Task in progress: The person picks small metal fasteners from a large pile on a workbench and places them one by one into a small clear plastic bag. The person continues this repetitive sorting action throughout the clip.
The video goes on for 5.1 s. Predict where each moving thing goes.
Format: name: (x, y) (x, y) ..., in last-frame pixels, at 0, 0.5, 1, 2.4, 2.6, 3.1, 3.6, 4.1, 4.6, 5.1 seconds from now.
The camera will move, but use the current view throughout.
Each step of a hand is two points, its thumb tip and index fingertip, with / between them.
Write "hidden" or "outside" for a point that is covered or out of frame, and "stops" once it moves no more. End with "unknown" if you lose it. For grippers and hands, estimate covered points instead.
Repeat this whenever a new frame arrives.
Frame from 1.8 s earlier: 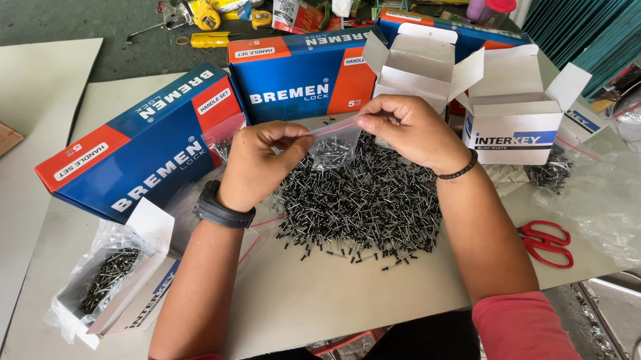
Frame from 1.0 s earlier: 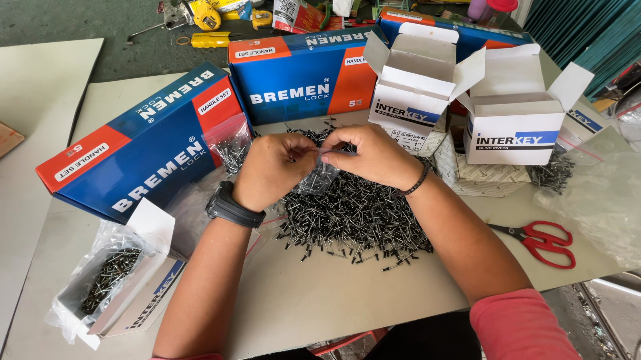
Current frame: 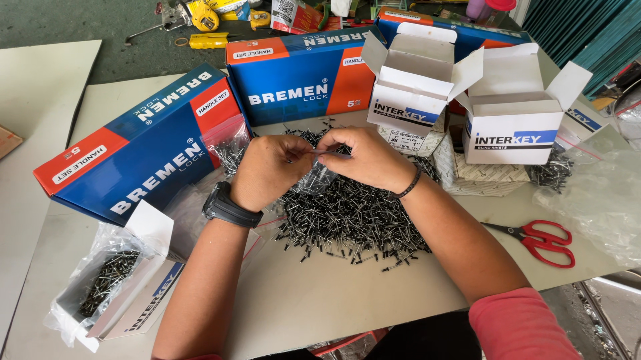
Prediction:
clear zip bag with red seal: (314, 173) (314, 173) (316, 174) (322, 163) (315, 168) (319, 174) (311, 130) (332, 136) (337, 146) (336, 150)
left hand: (314, 157)/(314, 154) (312, 156)/(312, 154) (313, 158)/(314, 156) (303, 150)/(303, 147) (309, 159)/(311, 155) (311, 159)/(317, 153) (281, 117)/(285, 120) (333, 181)/(334, 136) (335, 182)/(335, 168) (322, 174)/(331, 157)
right hand: (322, 157)/(316, 154) (322, 157)/(314, 154) (326, 161)/(318, 158) (364, 143)/(356, 141) (329, 161)/(320, 146) (328, 158)/(320, 154) (315, 166)/(303, 146) (324, 123)/(319, 100) (335, 121)/(336, 111) (355, 132)/(349, 126)

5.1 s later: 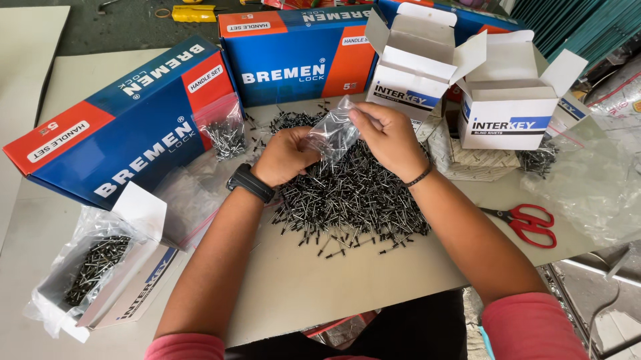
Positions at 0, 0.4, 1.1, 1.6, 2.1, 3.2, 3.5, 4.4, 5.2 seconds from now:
clear zip bag with red seal: (335, 131) (341, 133) (346, 143) (302, 122) (257, 112) (277, 153) (311, 149) hidden hidden
clear zip bag with red seal: hidden hidden hidden hidden hidden hidden hidden (257, 190) (278, 173)
left hand: (319, 156)/(328, 139) (319, 152)/(329, 134) (329, 138)/(336, 130) (318, 133)/(312, 91) (271, 138)/(259, 88) (312, 172)/(292, 129) (308, 160)/(274, 103) (255, 214)/(251, 199) (252, 165)/(255, 154)
right hand: (356, 113)/(349, 107) (360, 120)/(356, 108) (363, 126)/(348, 123) (329, 173)/(327, 152) (301, 221)/(302, 221) (328, 156)/(321, 138) (329, 152)/(325, 147) unknown

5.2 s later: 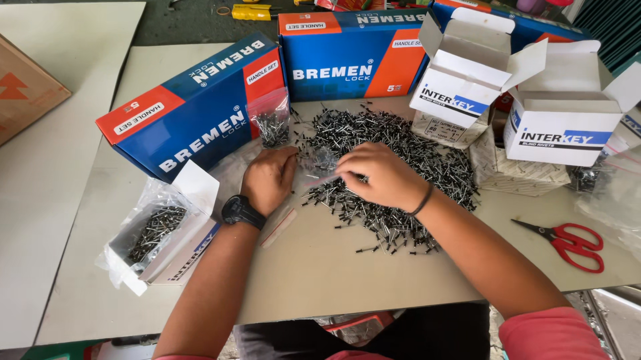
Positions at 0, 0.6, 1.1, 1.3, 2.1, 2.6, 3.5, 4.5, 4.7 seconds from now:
clear zip bag with red seal: (320, 168) (362, 178) (365, 160) (362, 156) (366, 178) (346, 164) (346, 160) (347, 161) (350, 164)
left hand: (294, 158)/(298, 149) (370, 163)/(367, 162) (370, 172)/(354, 167) (373, 165)/(368, 171) (373, 197)/(374, 145) (371, 186)/(351, 156) (373, 178)/(352, 160) (367, 183)/(356, 152) (367, 185)/(358, 149)
right hand: (342, 173)/(335, 175) (382, 165)/(372, 165) (384, 162)/(381, 162) (372, 176)/(372, 175) (367, 184)/(367, 168) (390, 170)/(388, 168) (384, 140)/(376, 132) (391, 163)/(388, 160) (390, 162)/(390, 161)

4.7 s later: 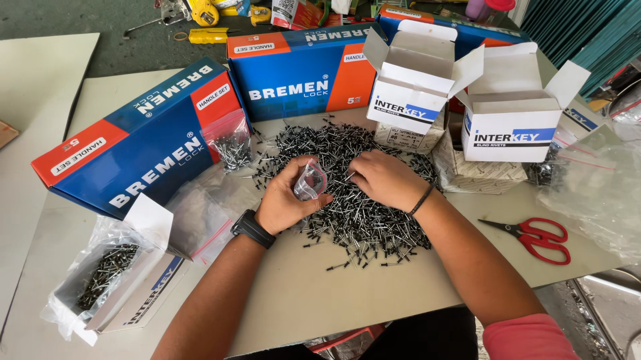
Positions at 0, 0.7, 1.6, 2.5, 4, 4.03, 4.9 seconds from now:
right hand: (351, 176)/(353, 174) (325, 167)/(319, 158) (349, 179)/(344, 172) (344, 164)/(336, 152) (352, 159)/(350, 153) (352, 159)/(350, 154) (344, 176)/(344, 176)

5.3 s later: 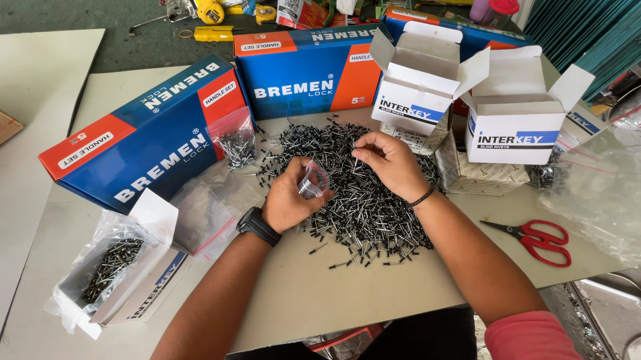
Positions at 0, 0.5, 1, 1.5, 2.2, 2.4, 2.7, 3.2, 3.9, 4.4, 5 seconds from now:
black and silver blind rivet: hidden hidden hidden hidden (352, 154) (323, 175) hidden hidden hidden hidden hidden
right hand: (354, 151)/(356, 145) (345, 159)/(338, 151) (354, 166)/(352, 166) (331, 169)/(324, 153) (356, 146)/(354, 145) (337, 161)/(333, 157) (343, 186)/(343, 172) (359, 151)/(356, 152) (355, 156)/(350, 153) (347, 163)/(340, 153) (352, 173)/(349, 171)

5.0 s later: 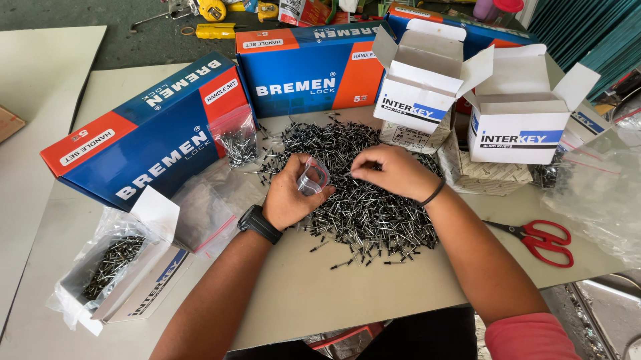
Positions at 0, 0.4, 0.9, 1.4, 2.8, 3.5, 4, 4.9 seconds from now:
right hand: (353, 171)/(350, 170) (352, 179)/(347, 179) (354, 162)/(351, 159) (360, 161)/(359, 154) (359, 181)/(358, 176) (354, 157)/(343, 145) (349, 185)/(350, 185) (342, 161)/(335, 153)

